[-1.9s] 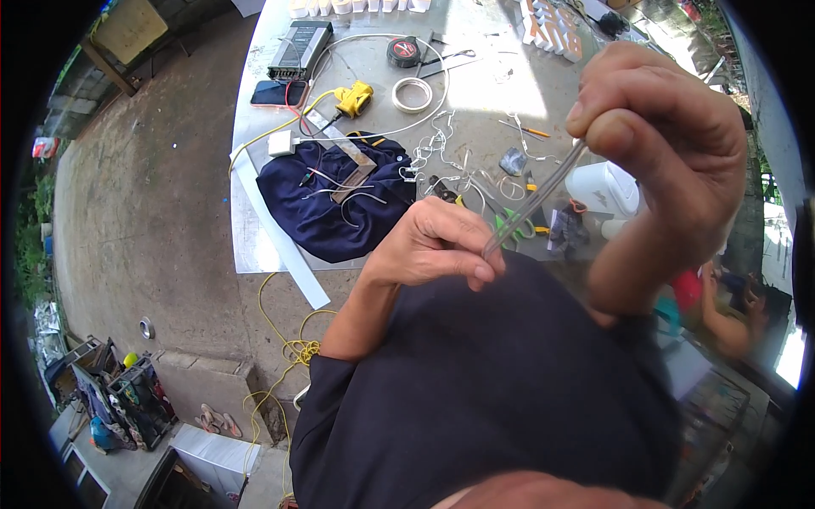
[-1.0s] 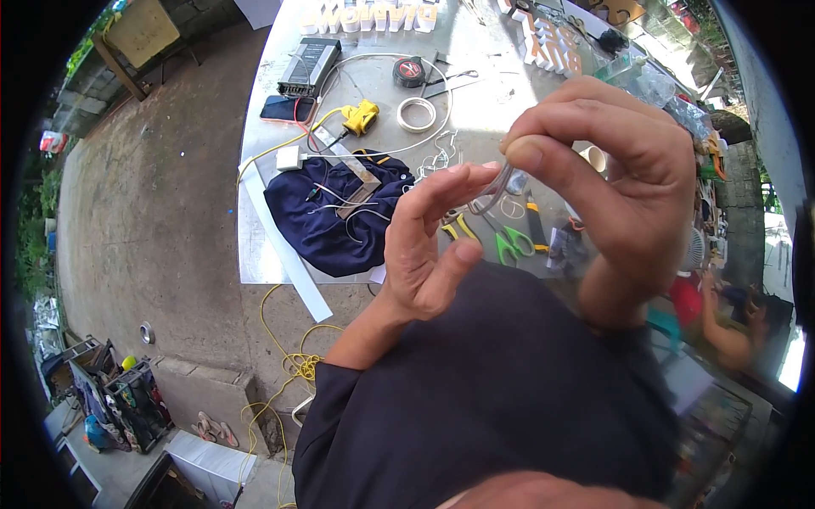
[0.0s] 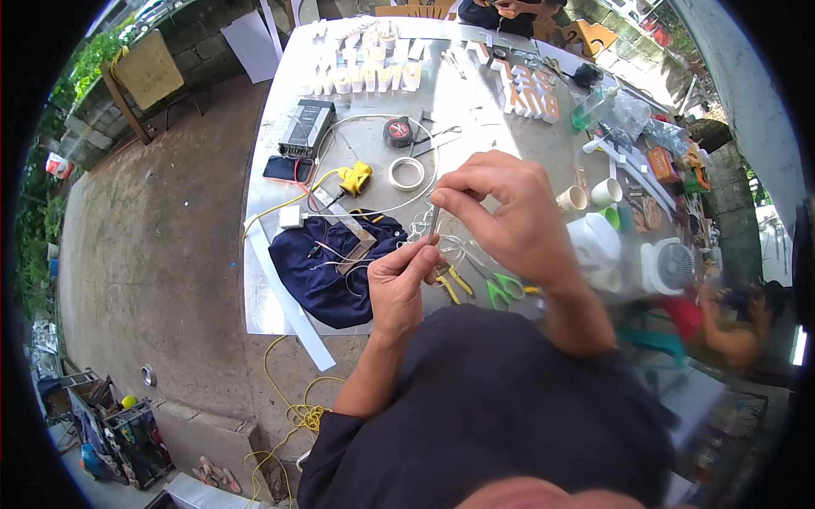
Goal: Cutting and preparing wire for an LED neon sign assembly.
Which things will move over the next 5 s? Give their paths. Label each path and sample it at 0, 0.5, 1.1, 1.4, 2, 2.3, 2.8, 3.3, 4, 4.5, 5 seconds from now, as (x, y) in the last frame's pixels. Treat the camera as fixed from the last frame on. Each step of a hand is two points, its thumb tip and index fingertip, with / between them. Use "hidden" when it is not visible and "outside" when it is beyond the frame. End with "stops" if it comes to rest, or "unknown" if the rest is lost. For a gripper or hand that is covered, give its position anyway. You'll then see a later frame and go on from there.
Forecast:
folded clear-insulated wire: (434, 223) (458, 225) (454, 246) (467, 252) (541, 246) (593, 229) (531, 114) (523, 123) (535, 217) (546, 228) (576, 210)
left hand: (429, 249)/(432, 235) (446, 266)/(448, 249) (442, 281)/(444, 274) (449, 285)/(452, 273) (517, 270)/(515, 264) (555, 272)/(559, 264) (498, 141)/(487, 137) (491, 159)/(487, 153) (496, 231)/(492, 226) (506, 243)/(500, 242) (528, 236)/(526, 229)
right hand: (446, 194)/(445, 187) (479, 194)/(482, 189) (479, 216)/(478, 211) (498, 221)/(496, 215) (579, 206)/(575, 209) (646, 195)/(639, 184) (616, 104)/(607, 118) (613, 88)/(614, 118) (619, 189)/(608, 189) (622, 204)/(618, 194) (658, 183)/(649, 175)

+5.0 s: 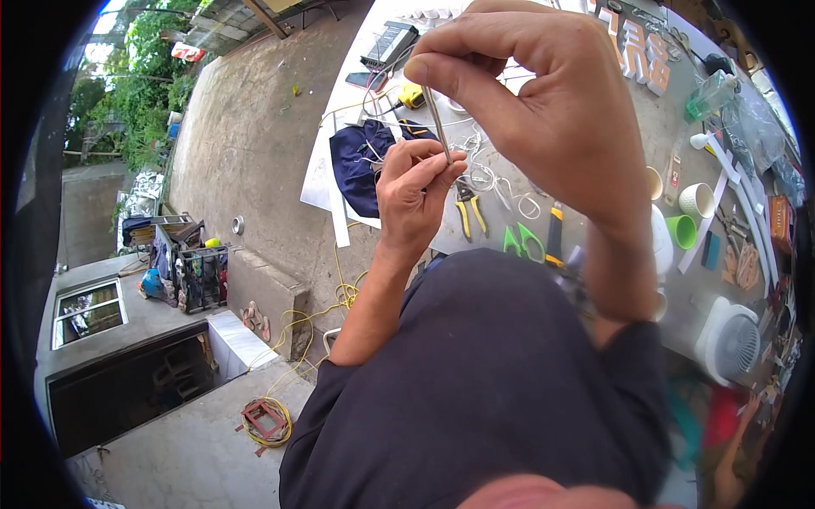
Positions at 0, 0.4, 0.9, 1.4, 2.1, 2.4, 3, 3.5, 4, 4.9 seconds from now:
folded clear-insulated wire: (438, 123) (434, 106) (476, 131) (500, 206) (531, 240) (523, 140) (472, 124) (373, 92) (329, 170) (283, 162)
left hand: (460, 162)/(456, 153) (463, 163)/(458, 144) (471, 193)/(467, 182) (478, 222)/(477, 211) (494, 236)/(499, 218) (510, 225)/(508, 207) (488, 183)/(497, 175) (419, 137)/(412, 124) (344, 171)/(345, 157) (228, 169)/(234, 132)
right hand: (432, 58)/(425, 51) (417, 22)/(433, 34) (486, 52)/(477, 38) (536, 187)/(558, 145) (568, 269)/(605, 191) (547, 87)/(552, 52) outside outside/(287, 3) (183, 132)/(187, 130) (386, 168)/(375, 192)

